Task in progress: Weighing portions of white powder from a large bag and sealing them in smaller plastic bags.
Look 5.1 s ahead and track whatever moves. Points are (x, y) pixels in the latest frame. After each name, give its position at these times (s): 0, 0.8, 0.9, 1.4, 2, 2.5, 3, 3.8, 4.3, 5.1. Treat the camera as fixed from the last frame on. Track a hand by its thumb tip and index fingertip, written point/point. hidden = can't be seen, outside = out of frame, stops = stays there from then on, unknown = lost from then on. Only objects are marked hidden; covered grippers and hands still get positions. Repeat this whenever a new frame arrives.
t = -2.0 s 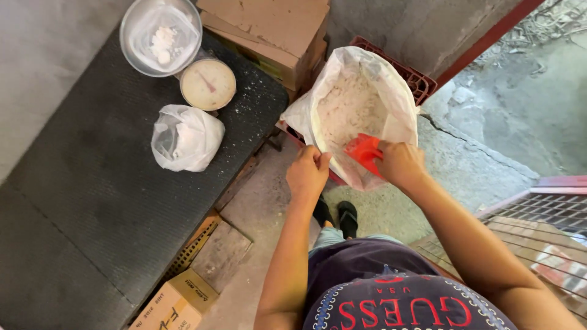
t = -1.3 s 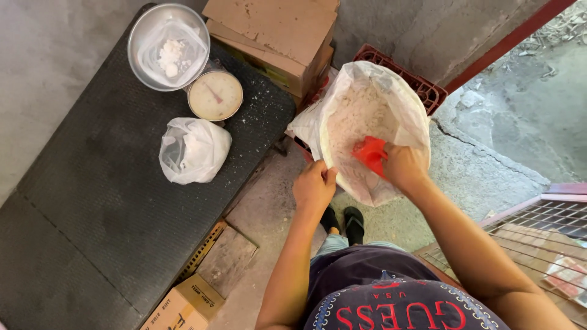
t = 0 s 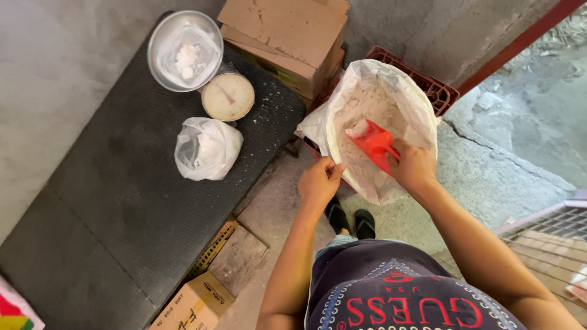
red plastic scoop: (374, 143) (332, 125) (295, 108) (179, 57) (187, 52) (325, 86) (395, 148) (372, 155) (372, 156) (385, 156)
left hand: (344, 166)/(332, 174) (270, 152)/(264, 163) (232, 144)/(228, 154) (173, 95)/(163, 77) (175, 95)/(157, 76) (275, 136)/(261, 116) (341, 167)/(327, 155) (339, 168)/(330, 174) (341, 172)/(330, 183) (340, 167)/(330, 179)
right hand: (389, 156)/(393, 146) (356, 128)/(362, 117) (320, 109)/(326, 97) (189, 48)/(181, 35) (199, 42)/(192, 32) (341, 80)/(346, 74) (408, 156)/(414, 145) (382, 164)/(386, 157) (385, 165)/(386, 159) (405, 167)/(408, 160)

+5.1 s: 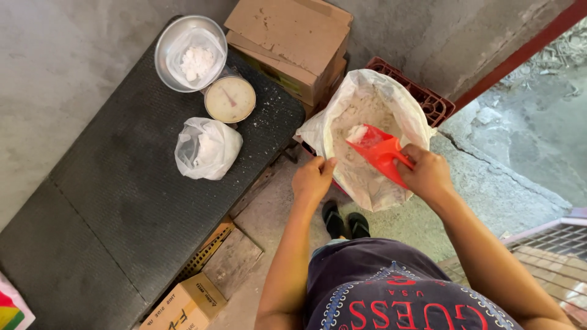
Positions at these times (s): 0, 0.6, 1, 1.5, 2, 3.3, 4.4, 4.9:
red plastic scoop: (380, 151) (324, 122) (206, 65) (174, 46) (170, 48) (401, 135) (356, 151) (351, 148)
left hand: (335, 160)/(324, 172) (261, 142)/(258, 150) (174, 109)/(164, 98) (177, 80)/(167, 68) (169, 77)/(157, 65) (338, 151)/(320, 130) (340, 167)/(330, 176) (338, 169)/(328, 176)
right hand: (399, 162)/(402, 155) (353, 124)/(358, 119) (225, 62)/(226, 47) (182, 38)/(183, 33) (181, 37)/(176, 32) (410, 154)/(421, 147) (367, 160)/(373, 150) (360, 157)/(364, 148)

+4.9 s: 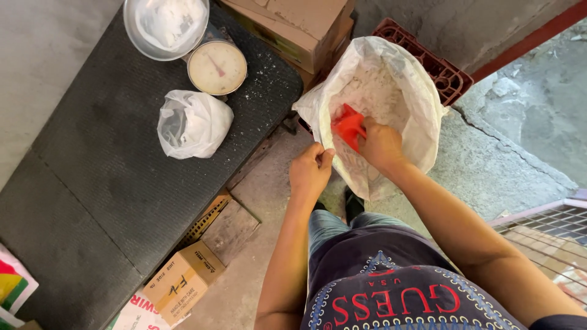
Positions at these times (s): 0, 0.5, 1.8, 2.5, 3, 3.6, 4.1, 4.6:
red plastic scoop: (349, 126) (367, 133) (185, 9) outside (299, 53) (409, 147) (357, 126) (375, 154)
left hand: (334, 151)/(324, 158) (331, 151)/(320, 157) (142, 70)/(122, 55) (148, 41)/(129, 26) (231, 89)/(208, 67) (367, 136)/(361, 136) (325, 138)/(310, 149) (330, 148)/(317, 160)
right hand: (359, 136)/(364, 126) (384, 146)/(391, 133) (200, 6)/outside outside (317, 54)/(323, 50) (419, 156)/(430, 147) (370, 135)/(376, 126) (385, 155)/(392, 150)

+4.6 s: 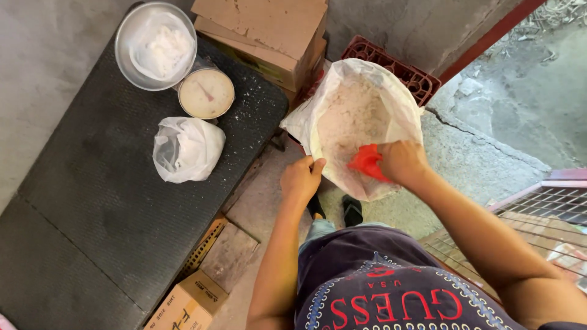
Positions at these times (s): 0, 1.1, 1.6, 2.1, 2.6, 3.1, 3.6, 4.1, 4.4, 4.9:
red plastic scoop: (368, 161) (357, 153) (374, 152) (275, 102) (144, 39) (141, 33) (274, 50) (370, 118) (366, 133) (338, 138)
left hand: (325, 160)/(314, 173) (324, 169)/(314, 182) (320, 164)/(313, 176) (199, 129)/(196, 136) (138, 82)/(118, 66) (128, 81)/(110, 68) (160, 104)/(139, 91) (290, 153)/(276, 134) (315, 164)/(304, 171) (315, 162)/(309, 170)
right hand: (377, 162)/(383, 156) (369, 159)/(374, 154) (396, 158)/(401, 152) (301, 101)/(306, 87) (151, 31)/(140, 10) (153, 28)/(149, 8) (289, 41)/(298, 45) (392, 119)/(399, 120) (382, 145)/(391, 131) (353, 148)/(355, 139)

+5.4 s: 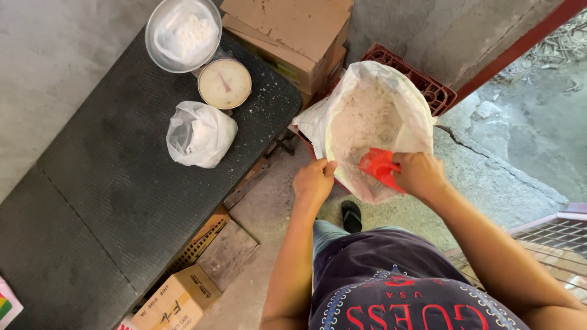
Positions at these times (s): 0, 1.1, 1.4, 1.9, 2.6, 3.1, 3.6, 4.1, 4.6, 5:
red plastic scoop: (381, 167) (360, 155) (376, 158) (339, 116) (186, 27) (155, 33) (163, 20) (237, 57) (389, 126) (386, 156)
left hand: (335, 163)/(327, 172) (339, 167)/(333, 179) (331, 161)/(323, 170) (277, 135)/(272, 137) (160, 67)/(143, 52) (152, 54)/(148, 42) (148, 64)/(133, 48) (227, 102)/(215, 85) (317, 153)/(309, 137) (344, 166)/(330, 171)
right hand: (396, 172)/(397, 168) (372, 162)/(376, 153) (391, 165)/(397, 157) (368, 123)/(373, 114) (198, 20)/(191, 3) (164, 26)/(151, 20) (180, 13)/(171, 7) (254, 55)/(260, 49) (413, 131)/(420, 127) (398, 164)/(404, 152)

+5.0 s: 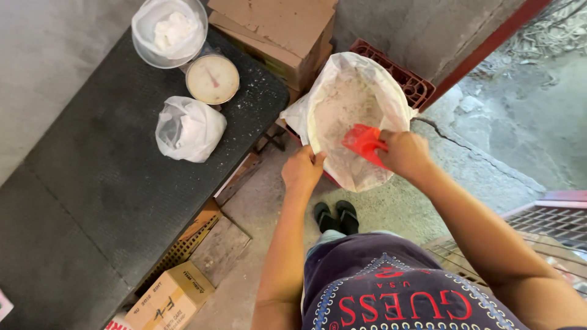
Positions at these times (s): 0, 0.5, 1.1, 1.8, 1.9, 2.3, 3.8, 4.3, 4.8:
red plastic scoop: (366, 144) (370, 144) (354, 142) (350, 143) (358, 144) (355, 119) (190, 28) (315, 73) (356, 151)
left hand: (325, 154)/(312, 160) (322, 155)/(314, 162) (322, 156)/(312, 164) (319, 152)/(310, 162) (316, 148)/(307, 156) (296, 126)/(287, 131) (153, 66)/(139, 47) (263, 110)/(258, 94) (311, 156)/(293, 132)
right hand: (378, 151)/(384, 139) (387, 150)/(385, 147) (364, 148)/(366, 140) (363, 149)/(366, 141) (375, 151)/(379, 143) (378, 127)/(381, 117) (204, 26)/(211, 15) (335, 77)/(340, 72) (366, 158)/(370, 149)

